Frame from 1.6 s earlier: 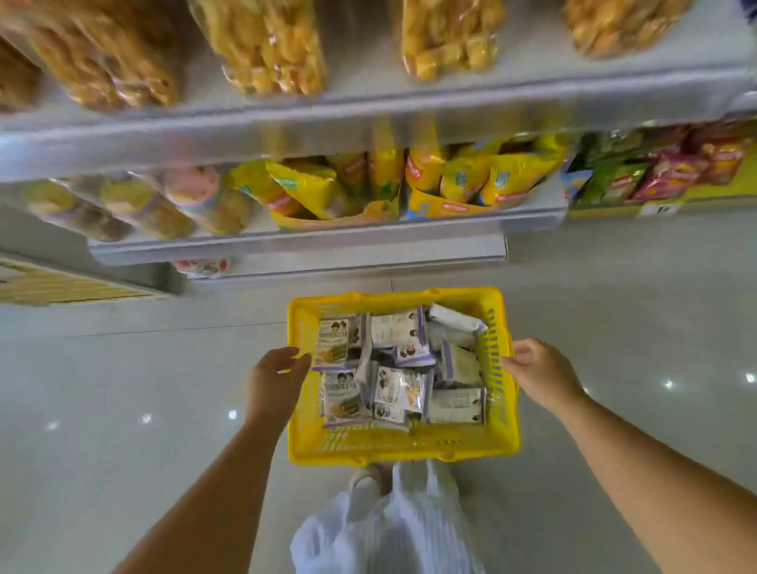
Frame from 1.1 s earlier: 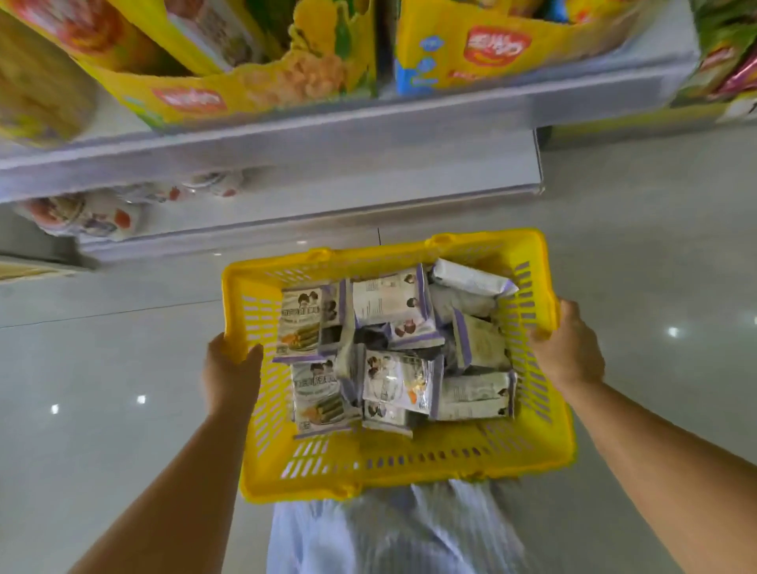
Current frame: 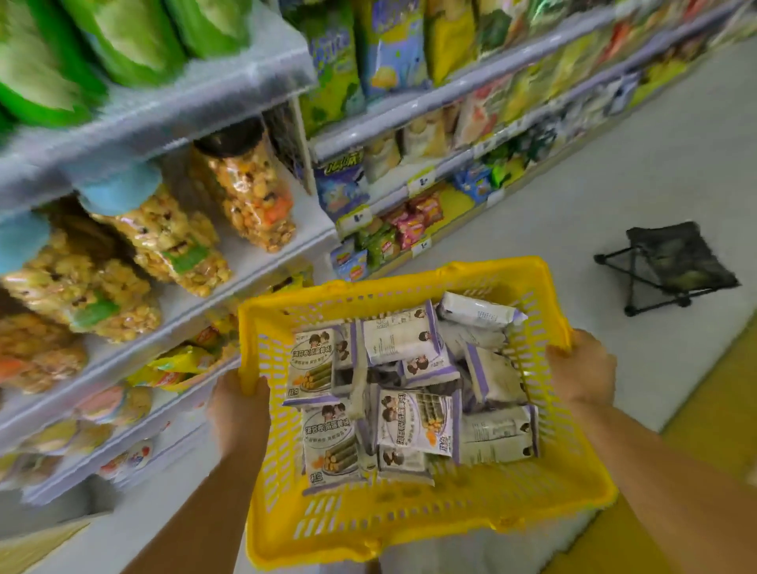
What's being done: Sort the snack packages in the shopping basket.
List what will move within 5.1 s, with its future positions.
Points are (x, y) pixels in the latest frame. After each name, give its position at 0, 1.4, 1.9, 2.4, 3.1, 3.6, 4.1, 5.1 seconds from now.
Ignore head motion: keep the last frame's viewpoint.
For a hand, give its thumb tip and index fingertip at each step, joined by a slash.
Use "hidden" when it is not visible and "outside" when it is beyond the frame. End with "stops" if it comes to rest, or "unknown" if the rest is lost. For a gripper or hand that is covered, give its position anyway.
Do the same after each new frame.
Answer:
yellow shopping basket: (416, 412) outside outside outside outside outside outside outside
left hand: (258, 378)/(247, 381) (742, 27)/(736, 30) outside outside outside outside (748, 158)/(743, 159) (748, 196)/(751, 195)
right hand: (560, 350)/(556, 352) outside outside outside outside outside outside outside

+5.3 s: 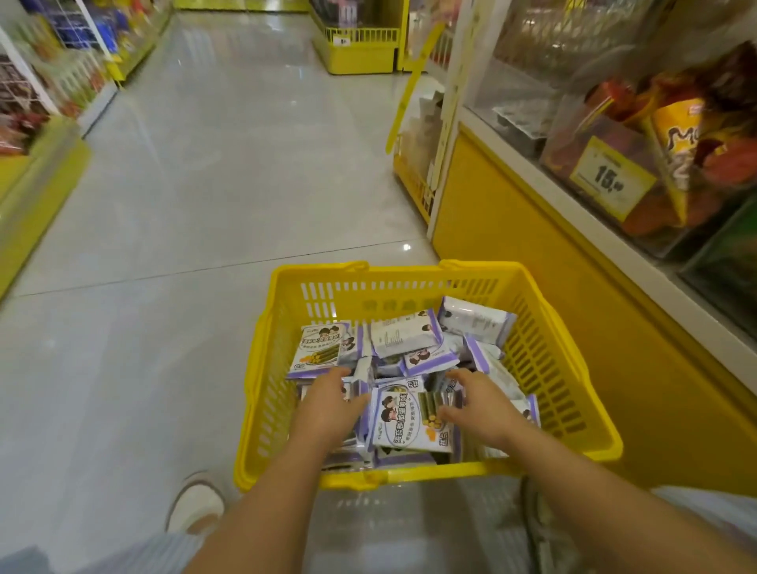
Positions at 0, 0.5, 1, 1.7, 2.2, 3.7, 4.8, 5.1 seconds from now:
white and purple seaweed roll packet: (410, 418) (411, 431) (433, 372) (407, 322) (400, 320) stops
white and purple seaweed roll packet: (363, 379) (364, 373) (346, 351) (351, 310) (339, 293) stops
white and purple seaweed roll packet: (349, 438) (349, 438) (349, 438) (349, 438) (325, 412) (342, 318) (340, 307) (340, 307)
white and purple seaweed roll packet: (518, 420) (518, 420) (518, 420) (518, 420) (490, 426) (464, 310) (460, 305) (460, 305)
white and purple seaweed roll packet: hidden hidden (363, 407) (363, 407) (363, 407) (363, 407) (356, 435) (350, 434)
white and purple seaweed roll packet: hidden hidden (411, 432) (411, 432) (411, 432) (411, 432) (417, 429) (432, 428)
left hand: (366, 389)/(348, 365) (372, 378)/(360, 356) (341, 331)/(345, 325) (326, 330)/(336, 305) (340, 384)/(354, 378) (332, 313)/(333, 290) (364, 445)/(377, 403) (366, 441)/(371, 403)
right hand: (435, 406)/(441, 373) (399, 420)/(407, 372) (414, 353)/(424, 303) (424, 314)/(416, 280) (443, 395)/(430, 387) (472, 304)/(472, 283) (417, 420)/(416, 385) (434, 405)/(427, 381)

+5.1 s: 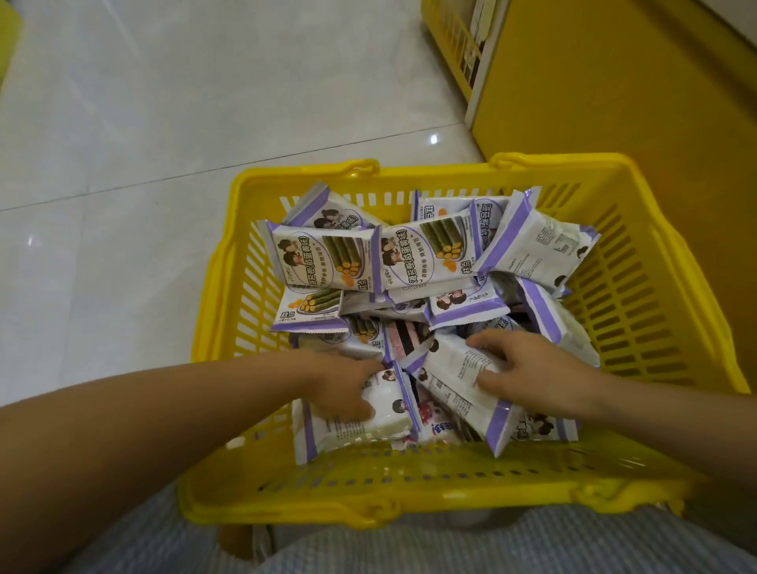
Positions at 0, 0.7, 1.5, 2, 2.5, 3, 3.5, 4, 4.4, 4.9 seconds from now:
white and purple seaweed roll packet: (355, 412) (373, 413) (329, 159) (319, 157) (323, 262) (336, 281) (335, 284) (325, 277) (327, 295) (327, 295)
white and purple seaweed roll packet: (464, 388) (507, 381) (428, 169) (421, 159) (419, 177) (432, 181) stops
white and purple seaweed roll packet: (538, 426) (538, 426) (538, 426) (538, 426) (538, 426) (509, 414) (505, 318) (564, 173) (565, 181) (565, 181)
white and purple seaweed roll packet: hidden hidden (452, 370) (452, 370) (452, 370) (452, 370) (452, 370) (452, 370) (452, 370) (471, 385)
left hand: (379, 406)/(386, 352) (392, 438)/(378, 392) (327, 209)/(317, 127) (325, 214)/(316, 122) (335, 289)/(360, 220) (316, 323)/(372, 285) (322, 328)/(369, 284) (333, 326)/(383, 286) (420, 379)/(456, 362) (452, 381)/(438, 358)
right hand: (471, 370)/(461, 332) (496, 365)/(466, 325) (455, 164)/(433, 133) (457, 153)/(437, 123) (462, 197)/(445, 157) (484, 391)/(448, 365) (493, 316)/(470, 302) (584, 207)/(584, 151) (517, 388)/(497, 364) (531, 375)/(512, 363)

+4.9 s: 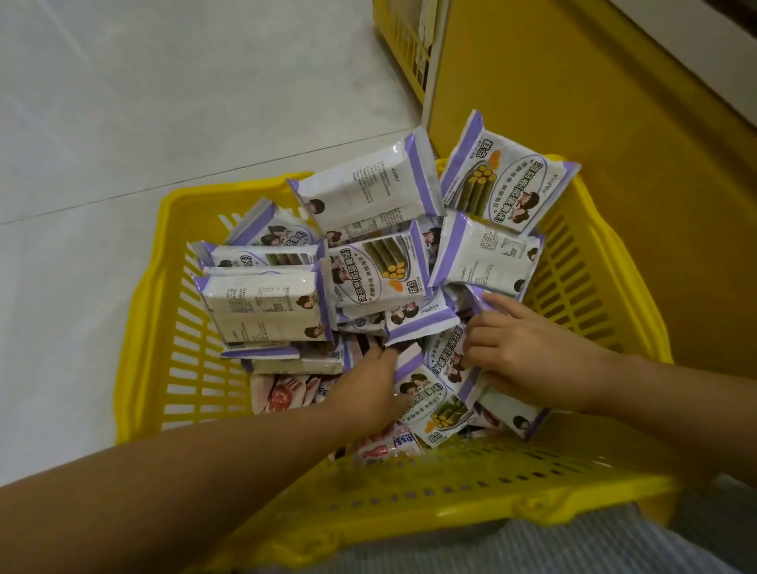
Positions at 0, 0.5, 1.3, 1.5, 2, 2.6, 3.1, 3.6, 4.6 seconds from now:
white and purple seaweed roll packet: (426, 396) (339, 301) (245, 250) stops
white and purple seaweed roll packet: (296, 362) (296, 362) (296, 362) (296, 362) (296, 362) hidden hidden (310, 365) (286, 393)
white and purple seaweed roll packet: (453, 357) (453, 357) (453, 357) (453, 357) (453, 357) (453, 357) (453, 357) (453, 357) (430, 391)
white and purple seaweed roll packet: (515, 411) (515, 411) (515, 411) (515, 411) (515, 411) (515, 411) (515, 411) (515, 411) (483, 415)
small pink jujube snack packet: (388, 445) (388, 445) (357, 433) (357, 430) (353, 432) (411, 375) hidden hidden hidden
left hand: (412, 391)/(398, 369) (323, 294)/(314, 270) (239, 314)/(257, 241) (238, 314)/(252, 246) (240, 319)/(264, 274) (288, 381)/(310, 362) (337, 420)/(357, 395) (321, 414)/(346, 396) (294, 379)/(305, 344)
right hand: (486, 380)/(467, 370) (462, 360)/(449, 344) (364, 450)/(350, 385) (352, 463)/(354, 387) (340, 452)/(348, 414) (413, 403)/(409, 372) (413, 414)/(387, 381) (473, 355)/(445, 336) (428, 397)/(441, 333)

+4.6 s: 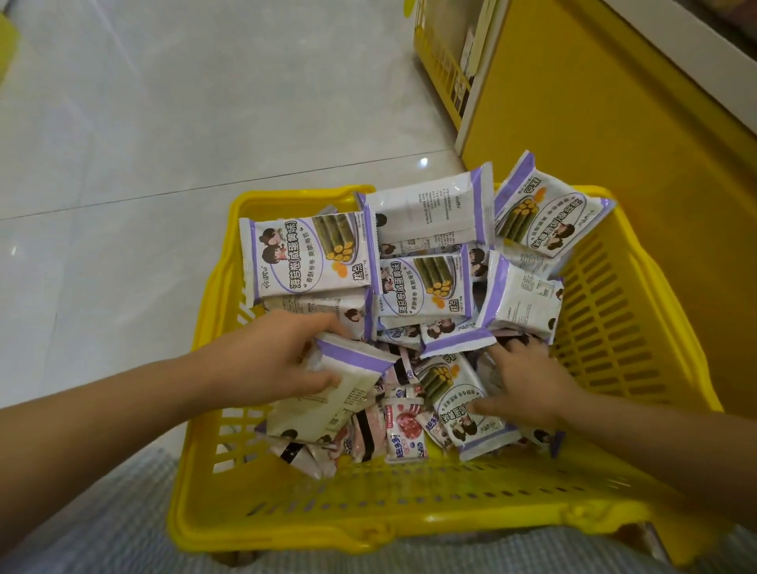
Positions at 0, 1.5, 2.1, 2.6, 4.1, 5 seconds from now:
white and purple seaweed roll packet: (331, 391) (294, 368) (303, 370) stops
white and purple seaweed roll packet: (461, 402) (343, 457) (347, 437) (345, 452) (327, 308) (337, 281)
white and purple seaweed roll packet: (515, 428) (370, 444) (393, 420) (382, 411) (356, 273) (332, 196)
handful of pink jujube snack packets: hidden (515, 390) (507, 397) (504, 403) (512, 416) (505, 417)
left hand: (345, 377)/(361, 344) (343, 465)/(384, 408) (345, 448)/(385, 393) (333, 438)/(379, 408) (299, 318)/(299, 268) (312, 255)/(293, 187)
right hand: (461, 407)/(473, 347) (383, 459)/(367, 415) (500, 403)/(484, 333) (516, 408)/(472, 361) (495, 420)/(501, 364) (492, 441)/(477, 362)

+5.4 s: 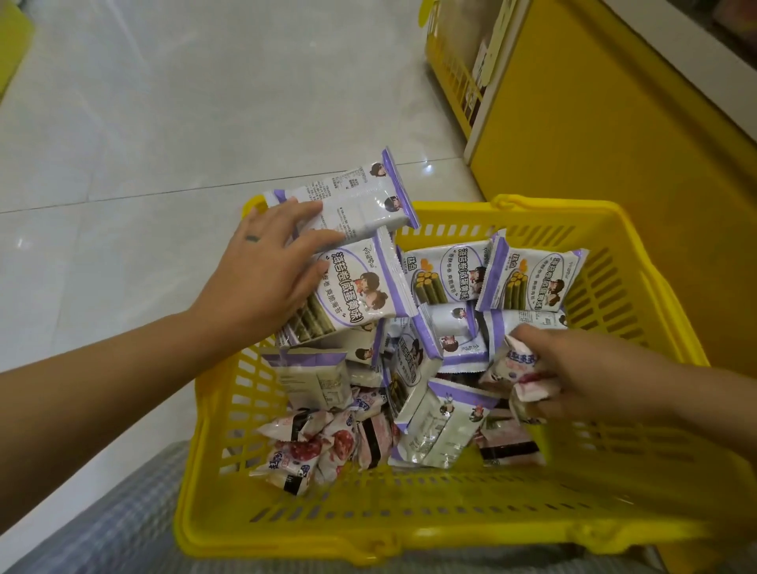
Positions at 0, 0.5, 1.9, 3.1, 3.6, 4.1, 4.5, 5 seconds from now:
white and purple seaweed roll packet: (349, 288) (336, 320) (337, 316) (309, 308) stops
white and purple seaweed roll packet: (345, 204) (345, 218) (343, 222) (337, 224) stops
handful of pink jujube snack packets: (520, 376) (301, 428) (311, 434) stops
small pink jujube snack packet: (509, 443) (509, 443) (509, 443) (509, 443) (509, 443) (503, 435) (508, 438) (490, 435)
left hand: (324, 263)/(331, 237) (328, 291)/(324, 271) (337, 345)/(349, 281) (422, 356)/(443, 349) (415, 345)/(441, 337) (412, 346)/(441, 339) (412, 345)/(441, 337) (409, 338)/(433, 332)
right hand: (518, 411)/(500, 356) (325, 477)/(303, 385) (458, 434)/(450, 411) (528, 431)/(509, 407) (512, 451)/(499, 373) (514, 462)/(489, 380) (499, 439)/(487, 380) (489, 450)/(472, 383)

